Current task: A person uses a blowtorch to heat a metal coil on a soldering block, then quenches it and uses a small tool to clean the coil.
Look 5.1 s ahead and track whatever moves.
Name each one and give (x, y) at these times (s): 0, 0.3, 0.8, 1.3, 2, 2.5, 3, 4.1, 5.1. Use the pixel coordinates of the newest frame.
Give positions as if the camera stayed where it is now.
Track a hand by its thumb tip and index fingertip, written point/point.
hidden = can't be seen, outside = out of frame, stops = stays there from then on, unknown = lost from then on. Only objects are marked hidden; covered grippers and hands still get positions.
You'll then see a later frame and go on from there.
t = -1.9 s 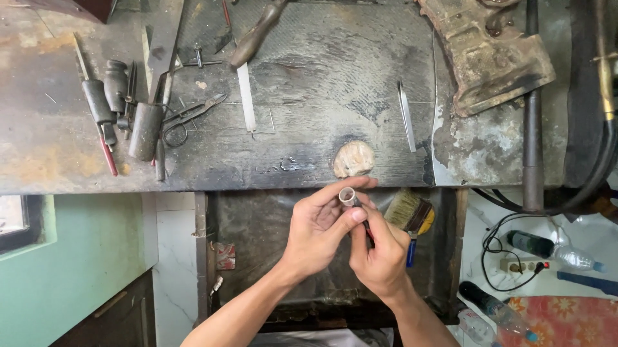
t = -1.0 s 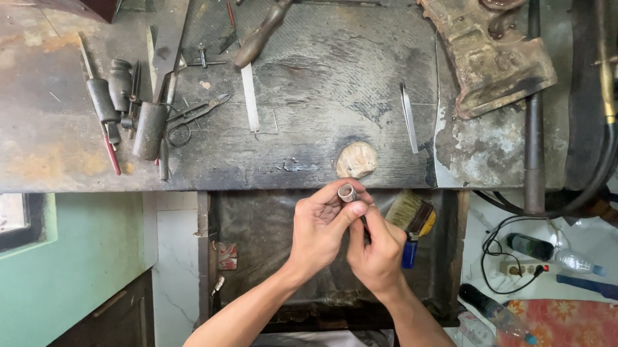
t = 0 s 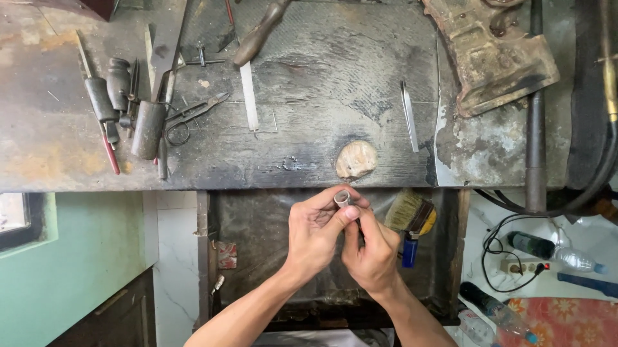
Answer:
silver metal coil ring: (342, 199) (340, 196) (320, 196) (336, 206) (359, 229) (358, 222) (352, 222) (349, 214) (348, 215)
red-handled pliers: (359, 225) (363, 221) (421, 163) stops
left hand: (357, 207)/(361, 200) (355, 206)/(358, 190) (340, 208)/(334, 185) (353, 222)/(349, 195) (372, 239)/(368, 213) (369, 230)/(365, 209) (358, 236)/(363, 221) (338, 221)/(358, 194) (349, 229)/(356, 203)
right hand: (350, 218)/(349, 209) (352, 216)/(347, 205) (423, 176)/(426, 155) (374, 210)/(374, 214) (377, 237)/(363, 232) (382, 227)/(356, 225) (380, 238)/(351, 225) (384, 242)/(365, 214) (386, 237)/(364, 217)

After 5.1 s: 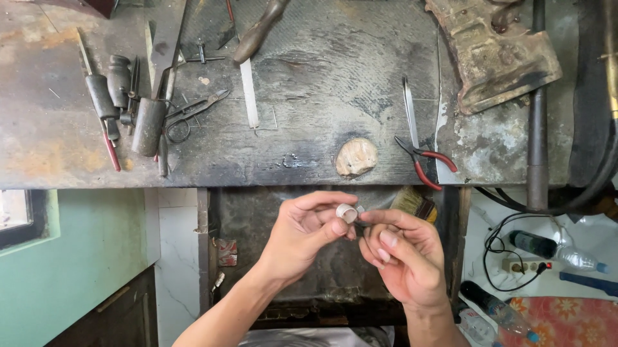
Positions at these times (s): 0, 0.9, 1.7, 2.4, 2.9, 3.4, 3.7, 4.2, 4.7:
silver metal coil ring: (347, 213) (330, 199) (341, 210) (345, 214) (347, 216) (344, 215) (320, 189) (309, 179) (309, 179)
left hand: (347, 227)/(355, 201) (340, 212)/(336, 189) (353, 226)/(345, 201) (357, 233)/(346, 206) (361, 233)/(350, 207) (361, 232)/(348, 204) (335, 200)/(323, 180) (392, 295)/(397, 257) (289, 213)/(346, 197)
right hand: (384, 235)/(362, 215) (386, 211)/(373, 234) (389, 217)/(383, 252) (372, 216)/(368, 225) (360, 222)/(366, 213) (355, 221)/(355, 213) (346, 220)/(348, 227) (377, 234)/(342, 227) (331, 281)/(314, 236)

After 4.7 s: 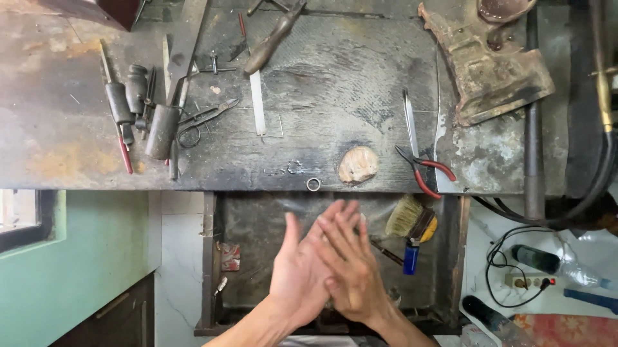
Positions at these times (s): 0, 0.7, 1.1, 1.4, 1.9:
red-handled pliers: (423, 168) (423, 168) (418, 157) (385, 194) (331, 206)
left hand: (293, 213)/(348, 199) (338, 253)/(335, 202) (322, 186)/(311, 159) (321, 185)/(319, 172) (315, 184)/(317, 176)
right hand: (332, 280)/(316, 236) (372, 239)/(372, 207) (418, 164)/(422, 150) (388, 186)/(385, 190) (327, 208)/(318, 217)

